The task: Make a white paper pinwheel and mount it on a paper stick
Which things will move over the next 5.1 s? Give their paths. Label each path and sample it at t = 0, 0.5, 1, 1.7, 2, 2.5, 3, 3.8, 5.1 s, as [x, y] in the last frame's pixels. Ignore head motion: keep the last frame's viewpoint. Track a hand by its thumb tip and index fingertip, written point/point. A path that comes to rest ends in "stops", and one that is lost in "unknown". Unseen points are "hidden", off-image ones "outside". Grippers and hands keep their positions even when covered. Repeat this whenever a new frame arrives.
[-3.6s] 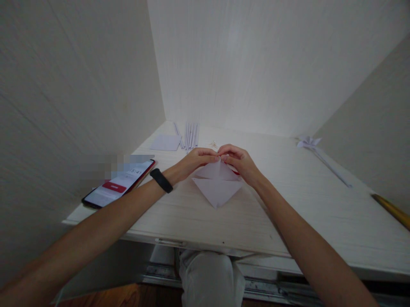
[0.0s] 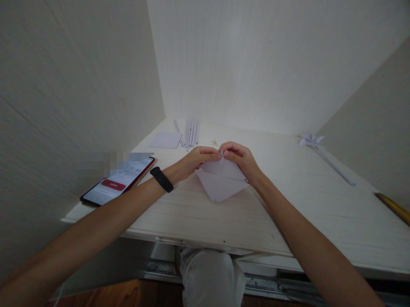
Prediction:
slit white paper square: [220, 177] [222, 177] [218, 174] [217, 174] [214, 173] [210, 167] [209, 164] [211, 162] [211, 166]
red-handled scissors: [230, 164] [230, 164] [230, 164] [230, 164] [230, 164] [226, 157] [230, 153] [236, 147] [226, 153]
left hand: [223, 158]/[222, 161] [222, 155]/[221, 155] [221, 153]/[219, 154] [222, 153]/[219, 154] [221, 153]/[219, 155] [215, 147]/[213, 148] [213, 147]/[210, 148] [214, 144]/[210, 145] [217, 148]/[216, 147]
right hand: [222, 153]/[222, 154] [222, 151]/[222, 153] [221, 151]/[223, 154] [220, 152]/[225, 155] [222, 149]/[223, 152] [230, 156]/[228, 155] [230, 156]/[235, 157] [224, 150]/[233, 149] [220, 157]/[229, 158]

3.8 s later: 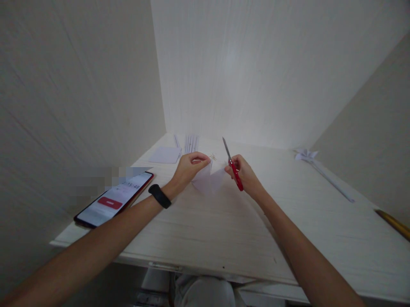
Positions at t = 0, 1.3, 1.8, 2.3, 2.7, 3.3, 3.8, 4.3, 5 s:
red-handled scissors: [233, 165] [223, 170] [223, 170] [223, 170] [227, 166] [225, 169] stops
right hand: [221, 166]/[231, 165] [218, 173]/[227, 174] stops

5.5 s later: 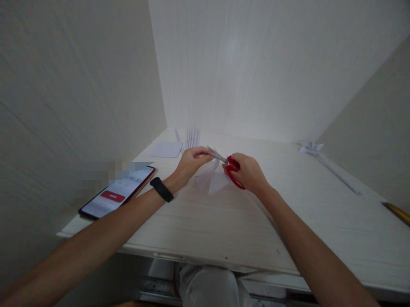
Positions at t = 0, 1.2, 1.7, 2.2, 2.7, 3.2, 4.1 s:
slit white paper square: [212, 177] [213, 176] [212, 175] [214, 182] [213, 184] [212, 184] [213, 187]
left hand: [216, 157]/[216, 156] [216, 156]/[214, 156] [217, 155]/[213, 157] [219, 160]/[216, 160] [214, 164]/[216, 160] [215, 166]/[215, 165] [217, 165]/[215, 168]
right hand: [226, 166]/[231, 168] [224, 162]/[233, 166] [236, 167]/[238, 164] [234, 169]/[236, 167] [230, 169]/[234, 167] [230, 169]/[232, 166] [224, 161]/[222, 164]

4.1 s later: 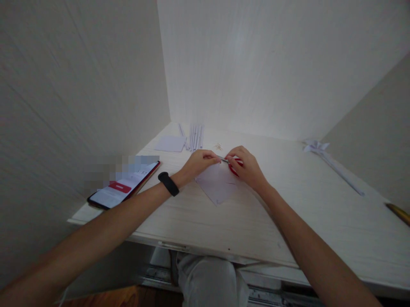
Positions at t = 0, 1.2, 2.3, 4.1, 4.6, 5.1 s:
red-handled scissors: [229, 162] [240, 165] stops
left hand: [221, 160]/[219, 164] [219, 165]/[221, 163] [197, 167]/[201, 167] unknown
right hand: [229, 157]/[227, 160] [223, 166]/[225, 170] [227, 168]/[228, 173] unknown

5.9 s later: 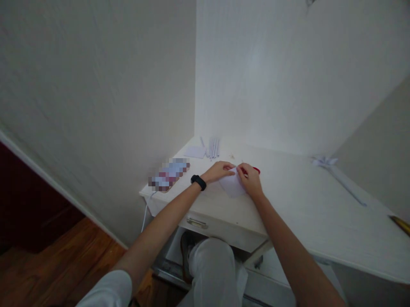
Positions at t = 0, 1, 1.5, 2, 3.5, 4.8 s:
slit white paper square: [232, 183] [230, 181] [231, 182] [229, 167] [227, 161] [227, 161]
left hand: [236, 173]/[236, 171] [236, 169]/[234, 168] [236, 170]/[234, 169] [228, 156]/[225, 156] [227, 159]/[225, 157] [227, 161]/[225, 157]
right hand: [238, 168]/[237, 171] [241, 166]/[239, 172] [241, 168]/[238, 172] [246, 163]/[243, 167] [239, 168]/[243, 162] [234, 172]/[231, 171]

